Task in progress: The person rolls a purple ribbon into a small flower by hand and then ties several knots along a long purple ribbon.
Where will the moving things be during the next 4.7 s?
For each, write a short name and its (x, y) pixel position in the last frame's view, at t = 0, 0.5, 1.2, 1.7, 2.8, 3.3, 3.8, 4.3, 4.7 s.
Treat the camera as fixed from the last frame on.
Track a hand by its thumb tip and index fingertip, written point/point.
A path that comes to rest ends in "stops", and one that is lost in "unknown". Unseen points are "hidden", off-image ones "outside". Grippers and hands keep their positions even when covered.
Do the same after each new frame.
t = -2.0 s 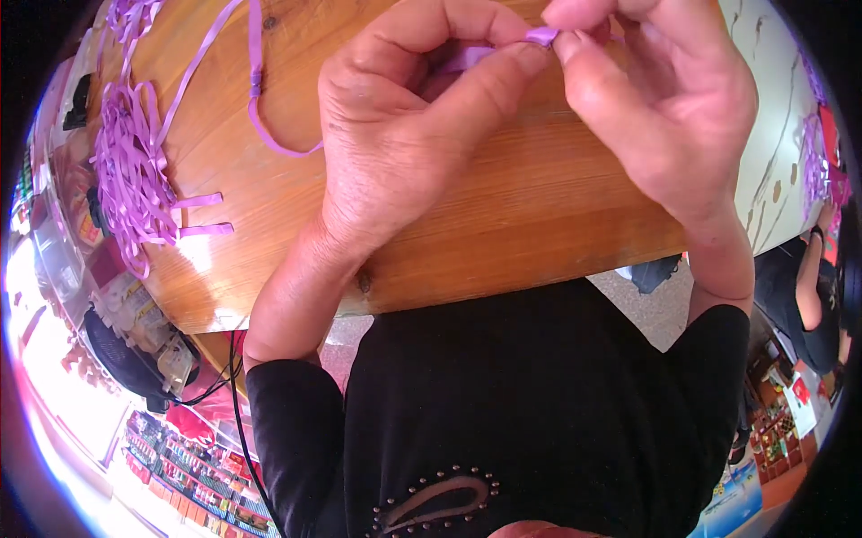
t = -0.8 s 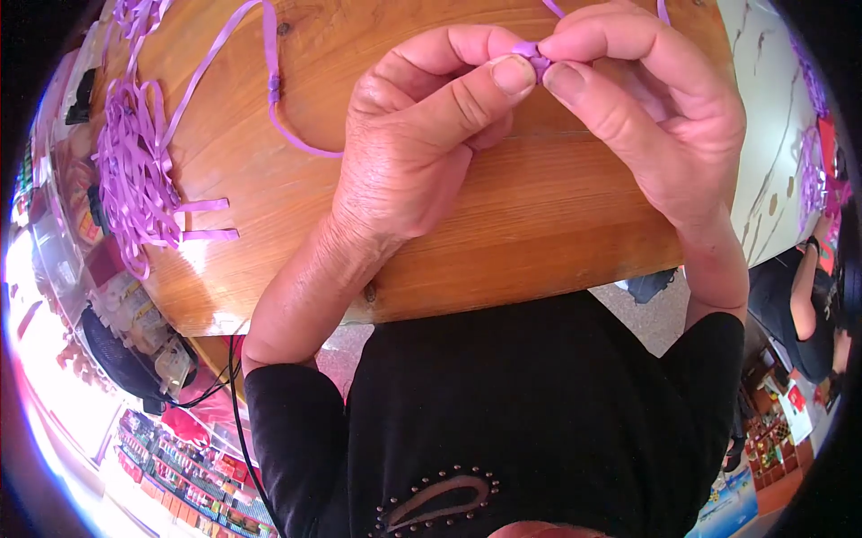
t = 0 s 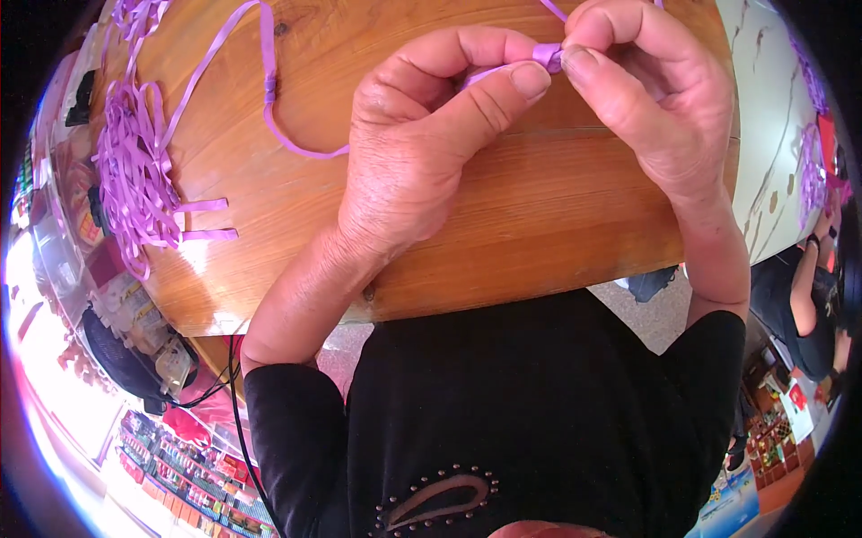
purple ribbon with clasp: (285, 143) (284, 147) (276, 160) (274, 157) (445, 118) (421, 45) (400, 188) (384, 178) (410, 32)
left hand: (525, 73)/(535, 45) (515, 63)/(523, 49) (499, 92)/(502, 75) (498, 80)/(497, 73) (389, 152)/(388, 139) (285, 142)/(270, 117) (420, 219)/(415, 176) (350, 205)/(340, 182) (140, 222)/(139, 203)
right hand: (581, 66)/(588, 55) (581, 73)/(570, 22) (581, 97)/(577, 69) (567, 103)/(562, 28) (634, 92)/(633, 66) unknown

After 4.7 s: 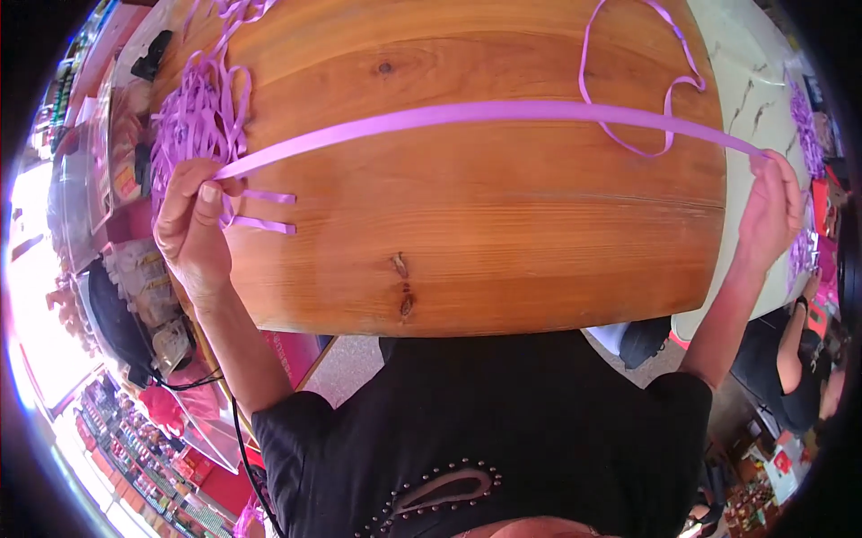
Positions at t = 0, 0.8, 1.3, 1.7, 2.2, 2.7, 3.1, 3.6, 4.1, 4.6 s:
purple ribbon with clasp: (498, 109) (419, 75) (451, 190) (463, 184) (459, 191) (445, 183) (443, 190) (435, 198) (433, 198) (422, 211)
left hand: (214, 189)/(218, 172) (159, 176)/(170, 156) (300, 121)/(344, 111) (408, 157)/(430, 146) (454, 175)/(464, 162) (474, 186)/(471, 178) (470, 196)/(473, 187) (483, 200)/(477, 192) (479, 210)/(483, 191) (478, 218)/(487, 211)
right hand: (765, 164)/(764, 151) (793, 154)/(790, 137) (732, 119)/(722, 67) (541, 134)/(519, 92) (513, 170)/(499, 131) (503, 183)/(491, 156) (503, 187)/(487, 166) (505, 198)/(494, 174) (509, 203)/(499, 180) (509, 212)/(495, 192)

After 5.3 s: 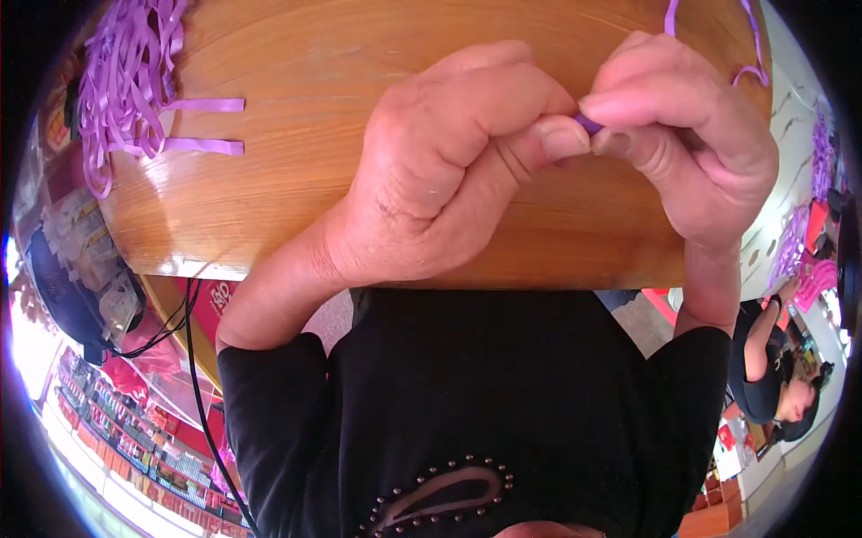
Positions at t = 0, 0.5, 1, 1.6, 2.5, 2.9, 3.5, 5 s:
purple ribbon with clasp: (589, 124) (606, 110) (596, 99) (686, 111) (704, 4) stops
purple ribbon with clasp: hidden hidden hidden hidden outside (636, 183) outside (281, 90)
left hand: (572, 150)/(570, 135) (565, 143)/(580, 121) (554, 137)/(573, 102) (432, 31)/outside (210, 1)/outside (511, 183)/(557, 150) (290, 15)/(288, 5) (605, 56)/(621, 29)
right hand: (601, 160)/(595, 115) (596, 154)/(587, 56) (605, 123)/(599, 55) unknown

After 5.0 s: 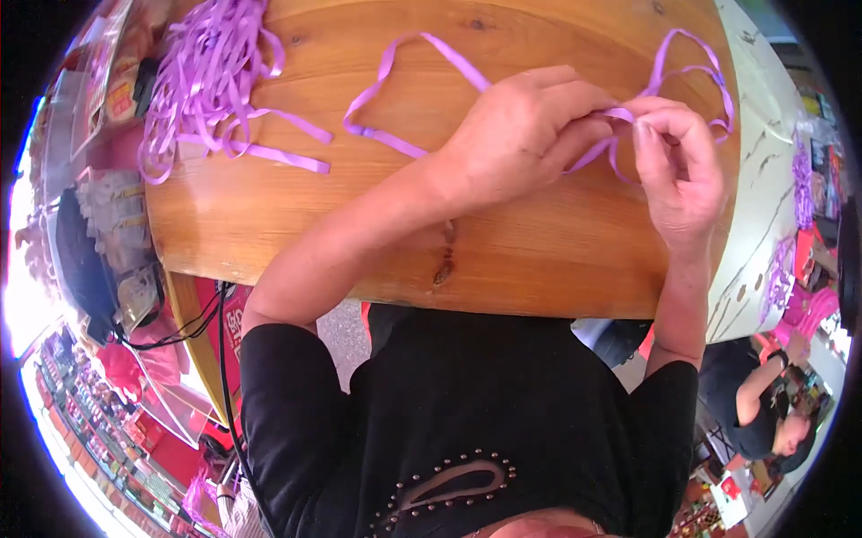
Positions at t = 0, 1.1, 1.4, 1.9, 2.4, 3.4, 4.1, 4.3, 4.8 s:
purple ribbon with clasp: (370, 132) (393, 135) (395, 137) (398, 136) (401, 138) stops
left hand: (594, 128)/(605, 109) (595, 127)/(595, 122) (594, 135)/(591, 122) (597, 131)/(602, 125) (595, 138)/(589, 135) (579, 133)/(583, 119) (576, 113)/(594, 119) (569, 109)/(584, 112) (571, 121)/(590, 122)
right hand: (633, 125)/(638, 119) (613, 164)/(602, 129) (611, 145)/(605, 114) (605, 152)/(603, 112) (618, 148)/(617, 119) (630, 144)/(626, 151) (610, 138)/(611, 137) (616, 129)/(628, 119) (605, 171)/(616, 136)

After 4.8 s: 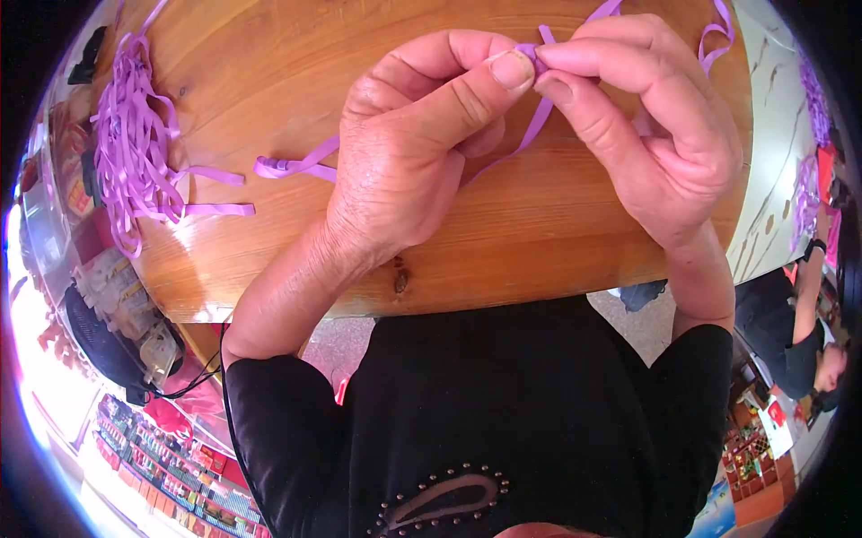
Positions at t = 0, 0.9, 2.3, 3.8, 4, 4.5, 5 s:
purple ribbon with clasp: (296, 167) (297, 169) (344, 186) (272, 171) (273, 174) (276, 170) (279, 169)
left hand: (485, 72)/(521, 63) (511, 65)/(529, 53) outside (481, 64)/(481, 50) (496, 64)/(493, 44) (509, 81)/(515, 53) (524, 79)/(521, 64)
right hand: (564, 128)/(566, 74) (603, 76)/(613, 66) (594, 92)/(581, 46) (574, 86)/(568, 50) (568, 134)/(547, 108) (565, 78)/(533, 42) (554, 85)/(532, 35)

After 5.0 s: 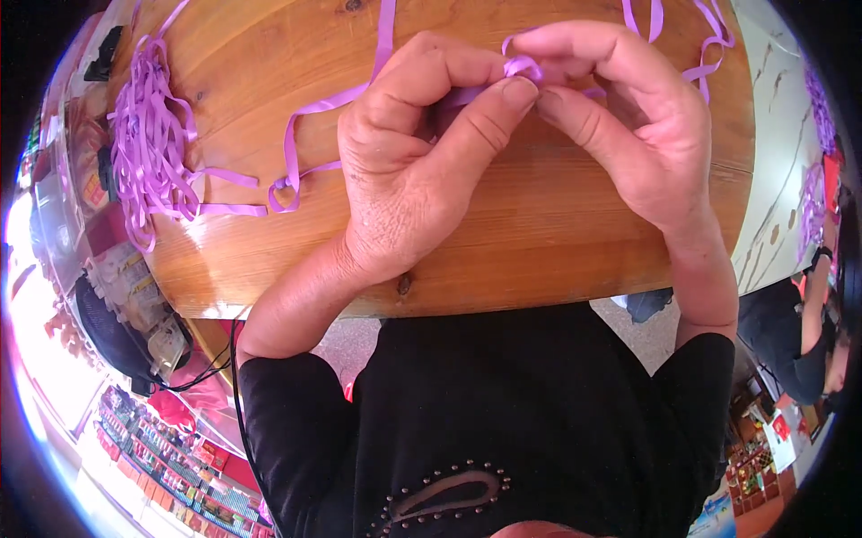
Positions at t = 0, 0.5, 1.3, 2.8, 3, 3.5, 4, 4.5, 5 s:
purple ribbon with clasp: (291, 175) (293, 176) (297, 177) (308, 173) (306, 174) (307, 176) (309, 173) (302, 173) (294, 173)
left hand: (518, 93)/(515, 78) (519, 102)/(519, 93) (513, 101)/(511, 78) (525, 101)/(533, 75) (511, 98)/(519, 76) (513, 101)/(522, 87) (487, 90)/(494, 75) (490, 93)/(489, 82) (455, 79)/(454, 58)
right hand: (547, 98)/(524, 51) (546, 111)/(537, 79) (562, 92)/(572, 72) (583, 101)/(590, 90) (583, 89)/(582, 77) (583, 128)/(571, 54) (594, 110)/(601, 65) (557, 118)/(547, 40) (574, 81)/(583, 59)

